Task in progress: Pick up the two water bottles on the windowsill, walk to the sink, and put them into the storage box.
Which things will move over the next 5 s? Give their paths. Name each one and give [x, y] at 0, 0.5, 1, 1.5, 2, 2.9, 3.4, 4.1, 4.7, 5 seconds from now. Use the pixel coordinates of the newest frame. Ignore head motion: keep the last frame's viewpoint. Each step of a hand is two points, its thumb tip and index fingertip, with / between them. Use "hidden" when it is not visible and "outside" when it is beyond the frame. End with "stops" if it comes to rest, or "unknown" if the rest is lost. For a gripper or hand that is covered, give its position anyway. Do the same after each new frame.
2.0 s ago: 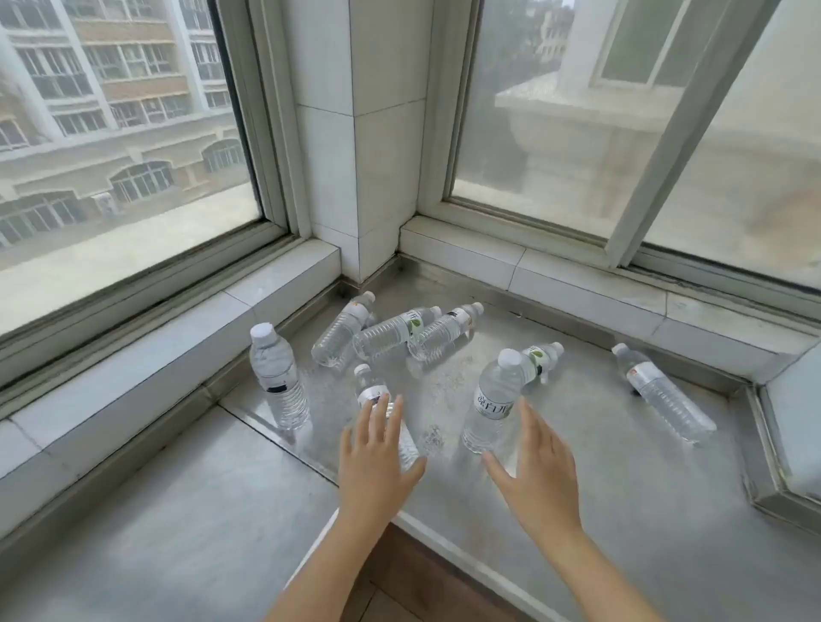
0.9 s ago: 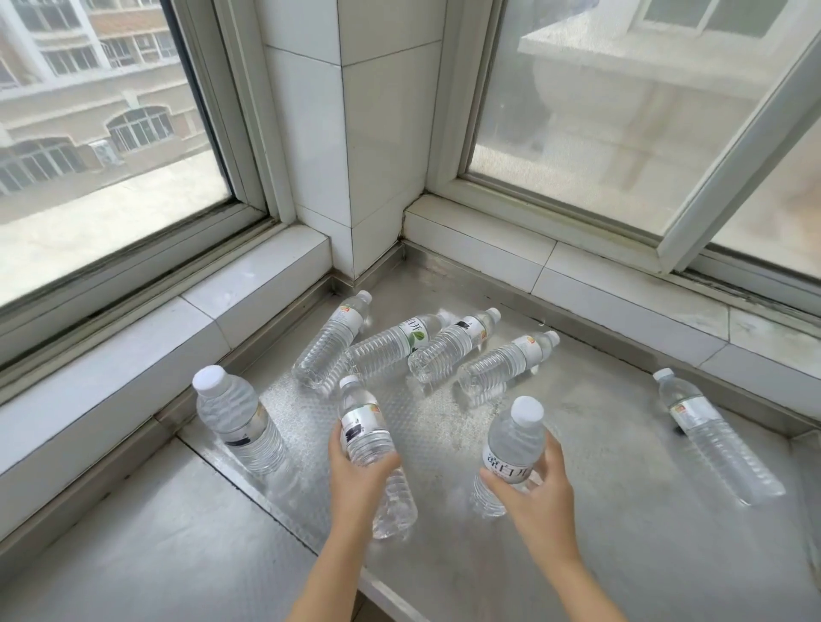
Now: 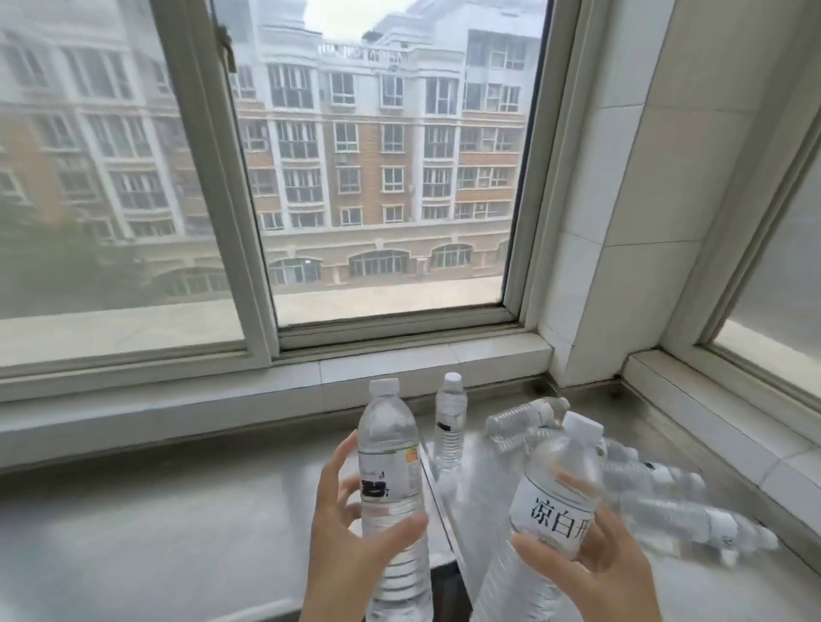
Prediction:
clear water bottle with white cap: [393, 507] outside hidden hidden hidden hidden hidden hidden hidden hidden
clear water bottle with white cap: [549, 526] outside hidden hidden hidden hidden hidden hidden hidden hidden
left hand: [435, 535]/[369, 435] outside unknown
right hand: [508, 563]/[548, 482] outside/[209, 551] unknown

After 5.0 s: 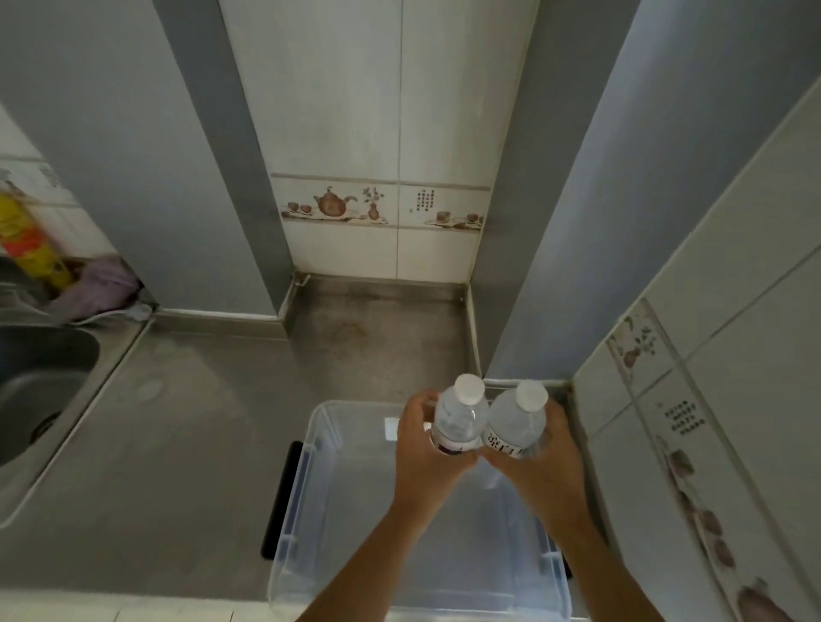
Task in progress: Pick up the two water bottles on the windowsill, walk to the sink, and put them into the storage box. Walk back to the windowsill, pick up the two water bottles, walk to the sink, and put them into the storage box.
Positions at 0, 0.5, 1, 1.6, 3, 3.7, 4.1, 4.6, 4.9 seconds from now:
clear water bottle with white cap: [457, 430] [455, 434] [450, 441] [453, 481] hidden hidden hidden hidden hidden
clear water bottle with white cap: [513, 433] [509, 442] [510, 448] [508, 484] hidden hidden hidden hidden hidden
left hand: [485, 451]/[444, 401] [484, 450]/[447, 401] [480, 468]/[441, 407] [469, 543]/[453, 484] unknown
right hand: [479, 445]/[511, 403] [466, 457]/[507, 409] [493, 452]/[518, 401] [554, 563]/[562, 506] unknown

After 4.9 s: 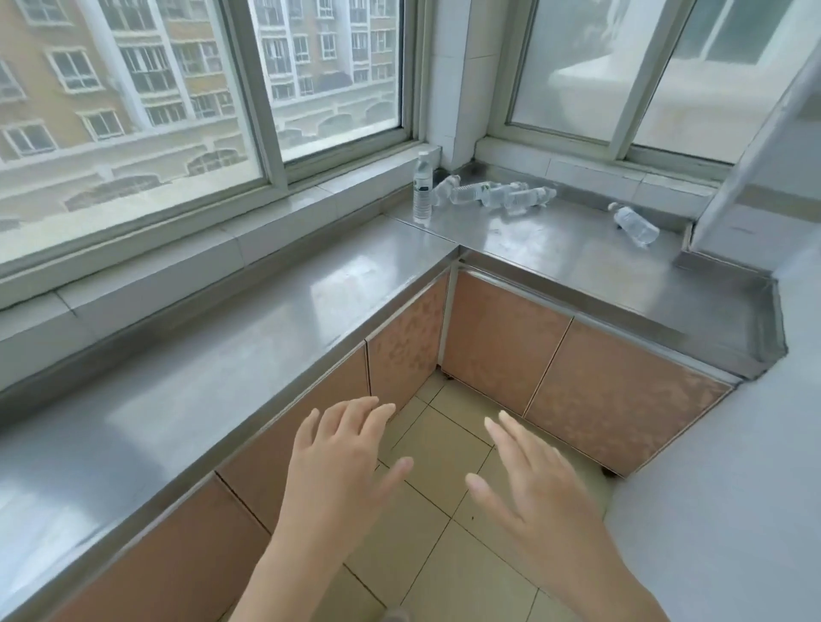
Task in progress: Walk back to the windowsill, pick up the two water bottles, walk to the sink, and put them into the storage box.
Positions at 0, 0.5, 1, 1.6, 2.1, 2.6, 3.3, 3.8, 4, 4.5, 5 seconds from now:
clear water bottle with white cap: [422, 189] [422, 189] [422, 189] [422, 189] [438, 179] [539, 167] [584, 191] [600, 168] [605, 160] [611, 149] [677, 201]
clear water bottle with white cap: [634, 224] [634, 224] [634, 224] [634, 224] [634, 224] [634, 224] [628, 222] [642, 208] [651, 191] [649, 184] [706, 252]
left hand: [406, 465]/[387, 419] [455, 306]/[444, 279] [486, 220]/[474, 216] [439, 192]/[410, 179] [453, 184]/[426, 168] [553, 170]/[530, 156] [598, 192]/[575, 182] [610, 177]/[599, 155] [614, 166]/[604, 148] [611, 159]/[624, 135] [663, 215]/[716, 187]
right hand: [486, 479]/[486, 407] [500, 281]/[505, 261] [523, 207]/[526, 199] [499, 153]/[498, 163] [500, 158]/[500, 163] [569, 161]/[573, 163] [627, 221]/[634, 211] [635, 208]/[653, 191] [634, 192]/[665, 170] [621, 181]/[673, 158] [663, 246]/[749, 214]

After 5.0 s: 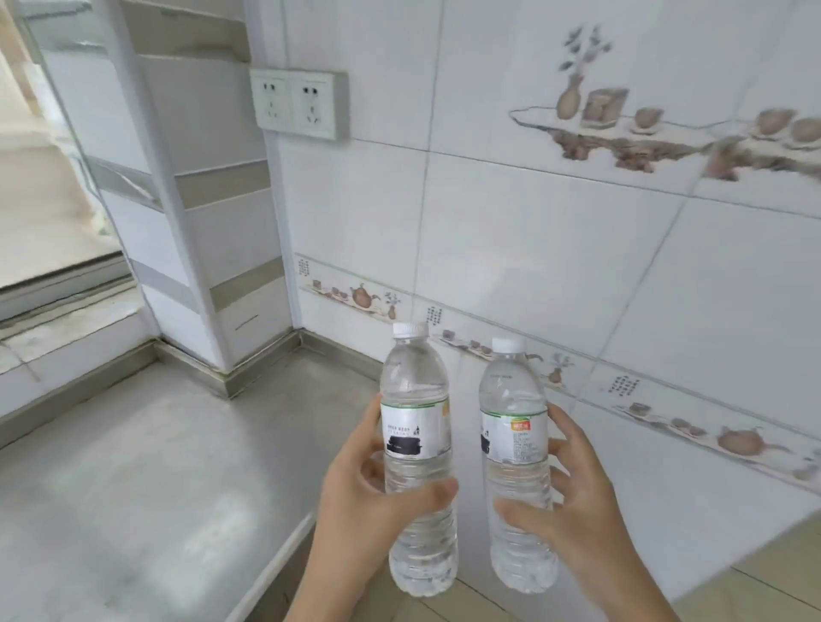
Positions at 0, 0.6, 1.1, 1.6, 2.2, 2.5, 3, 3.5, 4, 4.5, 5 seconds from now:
clear water bottle with white cap: [418, 459] outside outside outside outside outside outside outside outside outside outside
clear water bottle with white cap: [517, 464] outside outside outside outside outside outside outside outside outside outside
left hand: [453, 500]/[415, 395] outside outside outside outside outside outside outside outside outside outside
right hand: [497, 520]/[535, 408] outside outside outside outside outside outside outside outside outside outside

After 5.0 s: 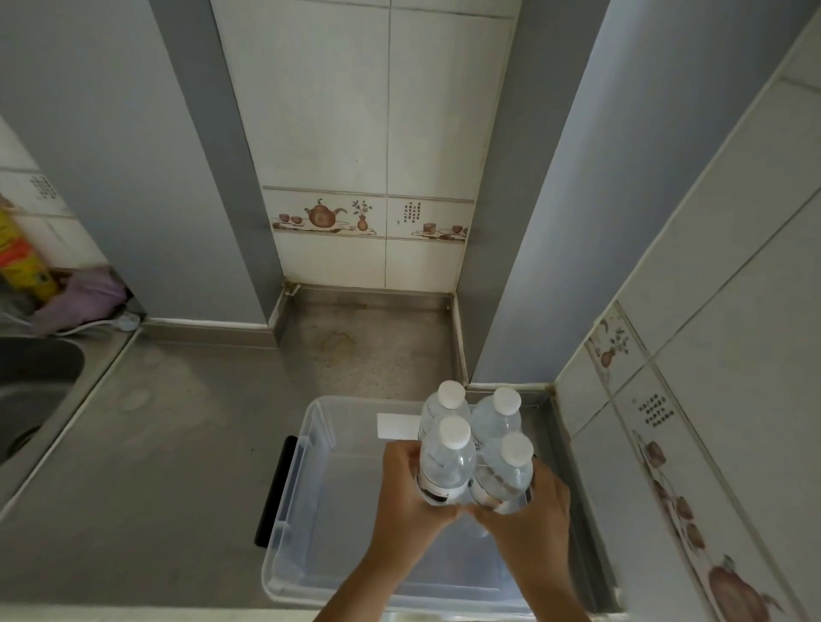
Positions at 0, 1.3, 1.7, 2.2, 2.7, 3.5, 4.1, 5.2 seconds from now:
clear water bottle with white cap: [445, 472] [439, 497] [439, 497] [439, 497] [439, 497] hidden hidden hidden
clear water bottle with white cap: [502, 480] [495, 499] [495, 499] [495, 499] [495, 499] hidden hidden hidden
left hand: [470, 511]/[428, 457] [458, 535]/[412, 467] outside/[490, 571] outside outside unknown
right hand: [461, 510]/[516, 455] [528, 605]/[545, 524] outside/[599, 607] outside unknown

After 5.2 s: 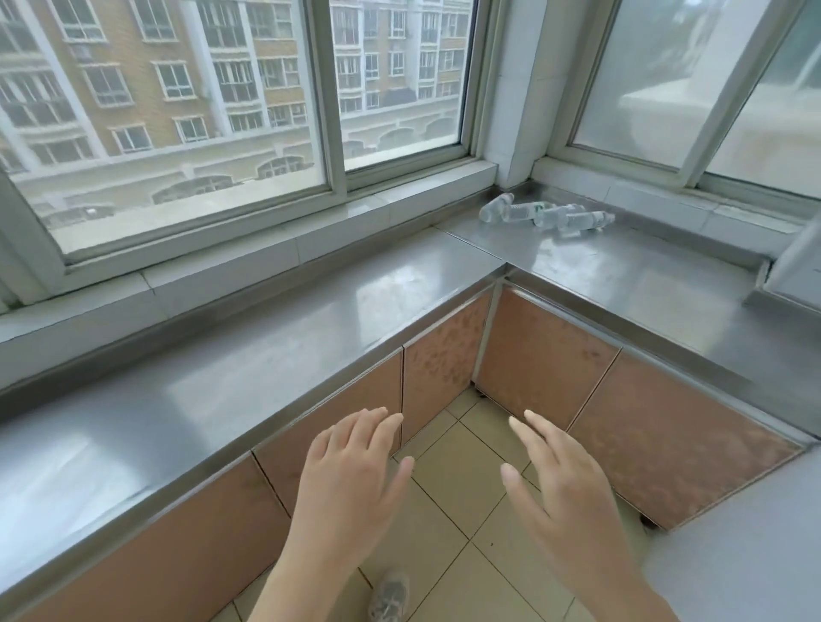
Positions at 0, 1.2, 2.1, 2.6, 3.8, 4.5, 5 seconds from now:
clear water bottle with white cap: [558, 215] [558, 215] [558, 215] [565, 213] [624, 180] [757, 232] [784, 277]
clear water bottle with white cap: [585, 222] [585, 222] [585, 222] [585, 222] [659, 190] [777, 260] [770, 337]
left hand: [404, 463]/[394, 432] [537, 225]/[530, 229] [558, 215]/[557, 202] [556, 220]/[572, 202] [620, 191]/[630, 160] [714, 246]/[797, 203] [720, 278]/outside
right hand: [509, 468]/[509, 425] [577, 226]/[576, 226] [572, 209]/[583, 207] [576, 208]/[592, 221] [640, 187]/[677, 180] [730, 252]/[820, 236] [722, 306]/outside

